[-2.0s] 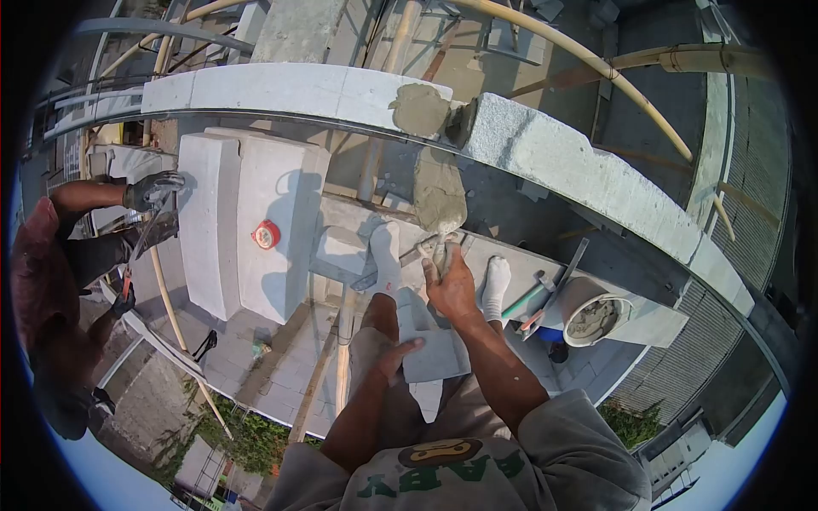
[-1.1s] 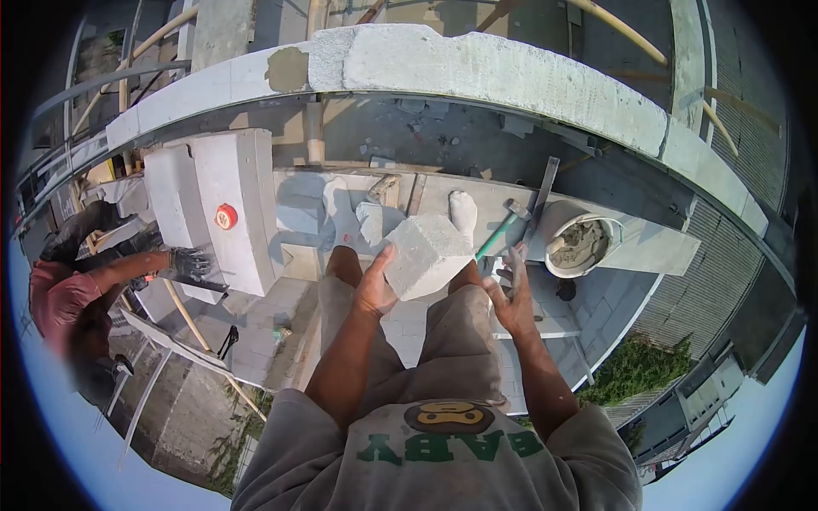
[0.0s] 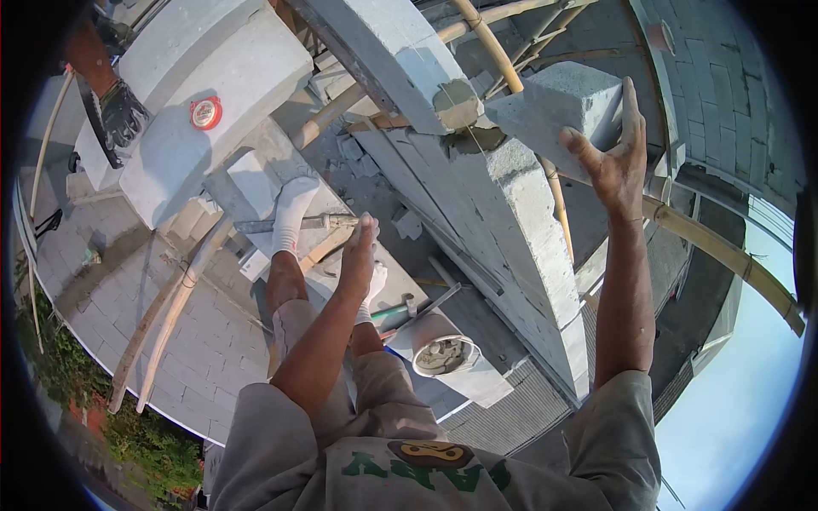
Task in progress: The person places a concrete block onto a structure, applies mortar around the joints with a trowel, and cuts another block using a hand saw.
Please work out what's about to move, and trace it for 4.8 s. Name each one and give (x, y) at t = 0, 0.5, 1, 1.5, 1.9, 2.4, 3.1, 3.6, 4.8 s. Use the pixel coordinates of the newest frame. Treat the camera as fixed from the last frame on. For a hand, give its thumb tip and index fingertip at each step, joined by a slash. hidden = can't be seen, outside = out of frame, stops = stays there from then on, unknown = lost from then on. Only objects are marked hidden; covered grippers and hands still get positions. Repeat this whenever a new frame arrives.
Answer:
small cut concrete block: (562, 109) (493, 106) (483, 114) (471, 118) (471, 119) (468, 119) (468, 119) (470, 115) (474, 114)
left hand: (365, 221)/(367, 218) (388, 172)/(399, 173) (437, 147)/(448, 150) (449, 151)/(448, 149) (452, 151)/(447, 143) (455, 155)/(447, 144) (454, 157)/(447, 145) (458, 145)/(450, 145) (458, 148)/(451, 141)
right hand: (555, 140)/(625, 90) (482, 115)/(523, 57) (490, 95)/(514, 69) (490, 80)/(501, 70) (487, 81)/(498, 70) (489, 83)/(500, 70) (487, 84)/(498, 71) (489, 85)/(500, 72) (491, 88)/(502, 77)

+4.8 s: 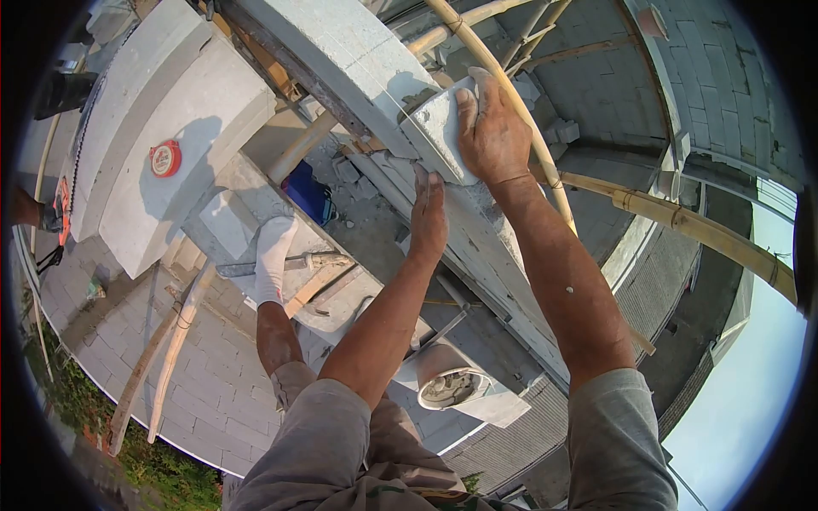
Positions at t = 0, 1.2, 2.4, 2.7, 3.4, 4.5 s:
small cut concrete block: (446, 132) (440, 119) (452, 117) (450, 114) (453, 119) (503, 170)
left hand: (432, 176)/(429, 165) (398, 185)/(396, 180) (420, 159)/(423, 148) (417, 161)/(420, 149) (406, 163)/(411, 151) (540, 162)/(515, 127)
right hand: (463, 95)/(477, 78) (462, 93)/(481, 78) (464, 99)/(481, 80) (462, 99)/(477, 83) (462, 96)/(477, 80) (401, 390)/(404, 389)

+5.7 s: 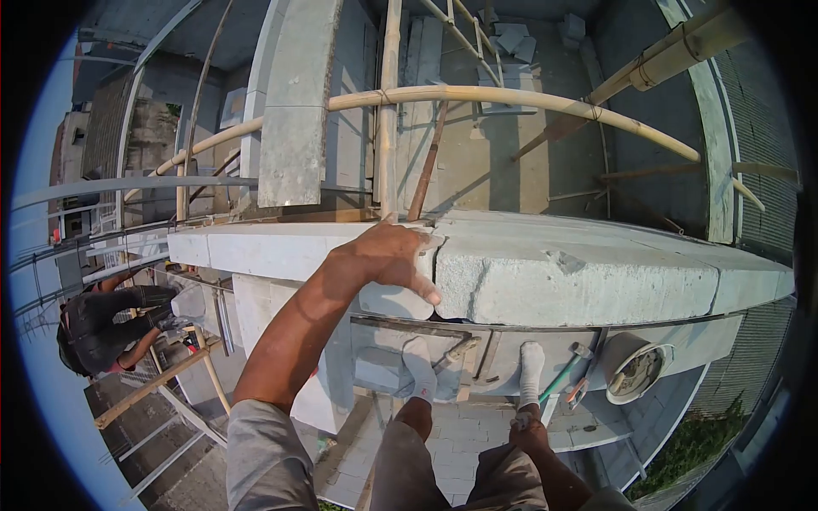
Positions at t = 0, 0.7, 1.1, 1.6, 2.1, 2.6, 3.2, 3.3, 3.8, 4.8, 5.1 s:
left hand: (429, 302)/(440, 244) (432, 303)/(436, 250) (431, 302)/(447, 258) (436, 307)/(446, 258) (436, 306)/(449, 263) (436, 310)/(450, 260) (434, 308)/(450, 260) (438, 309)/(450, 261) (439, 294)/(411, 230) (432, 279)/(406, 231) (432, 278)/(408, 230)
right hand: (511, 424)/(523, 417) (503, 424)/(511, 419) (511, 418)/(522, 413) (505, 418)/(518, 411) (503, 412)/(514, 405) (506, 337)/(515, 301) (498, 337)/(512, 301) (498, 334)/(511, 301) (496, 324)/(510, 307) (439, 321)/(428, 303) (439, 323)/(427, 306)

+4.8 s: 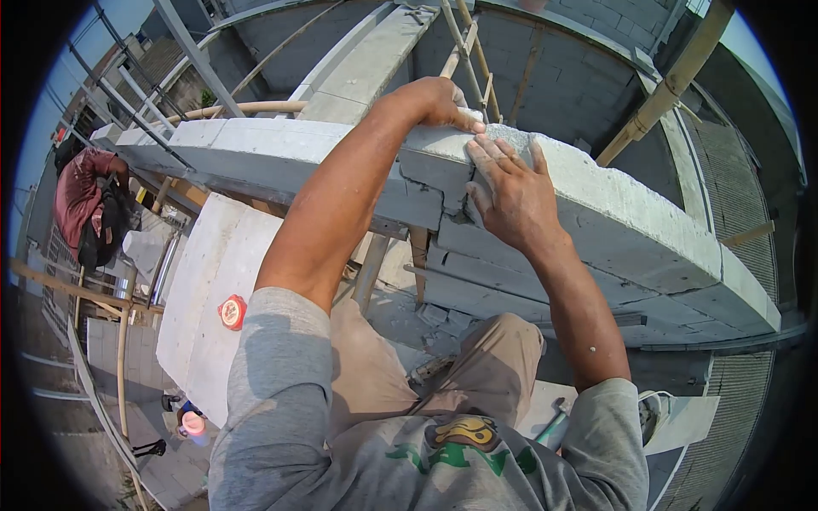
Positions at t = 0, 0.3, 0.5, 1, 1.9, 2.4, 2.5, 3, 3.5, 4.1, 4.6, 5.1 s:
small cut concrete block: (437, 156) (435, 159) (437, 159) (436, 157) (432, 152) (429, 133) (431, 132) (450, 143) (433, 148) (464, 156) (445, 144) (434, 139)
wooden-handled mortar trowel: (624, 426) (624, 426) (624, 426) (624, 426) (624, 426) (624, 426) (624, 426) (624, 426) (624, 424) (650, 438) (621, 432) (601, 437)
left hand: (479, 139)/(458, 112) (479, 139)/(460, 111) (480, 140)/(467, 108) (479, 137)/(463, 109) (473, 136)/(456, 104) (462, 120)/(452, 100) (461, 119)/(450, 99) (486, 134)/(470, 116) (474, 136)/(463, 109) (501, 137)/(485, 122) (479, 127)/(467, 111) (469, 131)/(462, 108)
right hand: (476, 186)/(475, 146) (475, 187)/(474, 147) (510, 178)/(510, 141) (508, 311)/(515, 288) (549, 353)/(555, 345) (533, 410)/(535, 411) (536, 418)/(535, 419) (583, 425)/(576, 423) (628, 427)/(614, 425) (642, 448)/(635, 448) (596, 443)/(594, 443) (556, 434)/(563, 450)

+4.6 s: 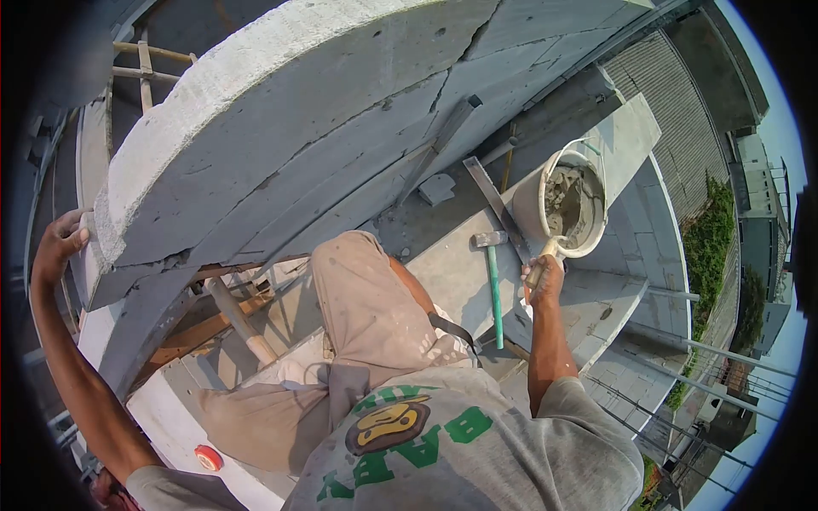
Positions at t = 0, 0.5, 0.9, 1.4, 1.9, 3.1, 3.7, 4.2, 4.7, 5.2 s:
wooden-handled mortar trowel: (557, 227) (548, 240) (542, 261) (590, 252) (571, 250) (500, 190) (172, 355) (133, 335) (175, 345) (247, 330)
left hand: (87, 234)/(91, 211) (92, 238)/(89, 212) (58, 229)/(87, 210) (84, 240)/(88, 215) (86, 235)/(93, 212) (96, 235)/(90, 209) (98, 229)/(89, 208) stops
right hand: (542, 257)/(540, 257) (498, 275)/(522, 281) (510, 309)/(535, 302) (611, 283)/(617, 274) (580, 282)/(584, 278) (465, 269)/(473, 251) (196, 400)/(189, 374) (137, 383)/(144, 361) (198, 408)/(200, 383) (252, 369)/(237, 351)

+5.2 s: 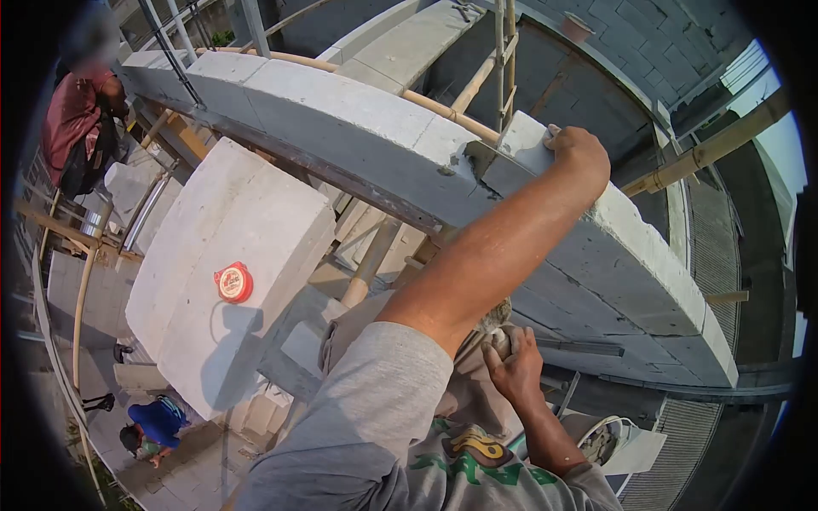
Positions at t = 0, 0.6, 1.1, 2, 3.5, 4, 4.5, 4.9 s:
wooden-handled mortar trowel: (496, 322) (443, 184) (475, 176) (439, 245) (474, 230) (443, 171) (431, 233) (409, 202)
right hand: (487, 346)/(504, 330) (435, 248)/(448, 233) (433, 214)/(440, 224) (467, 330)/(468, 313) (503, 292)/(507, 273) (451, 207)/(442, 218) (437, 261)/(439, 267) (423, 250)/(430, 254)

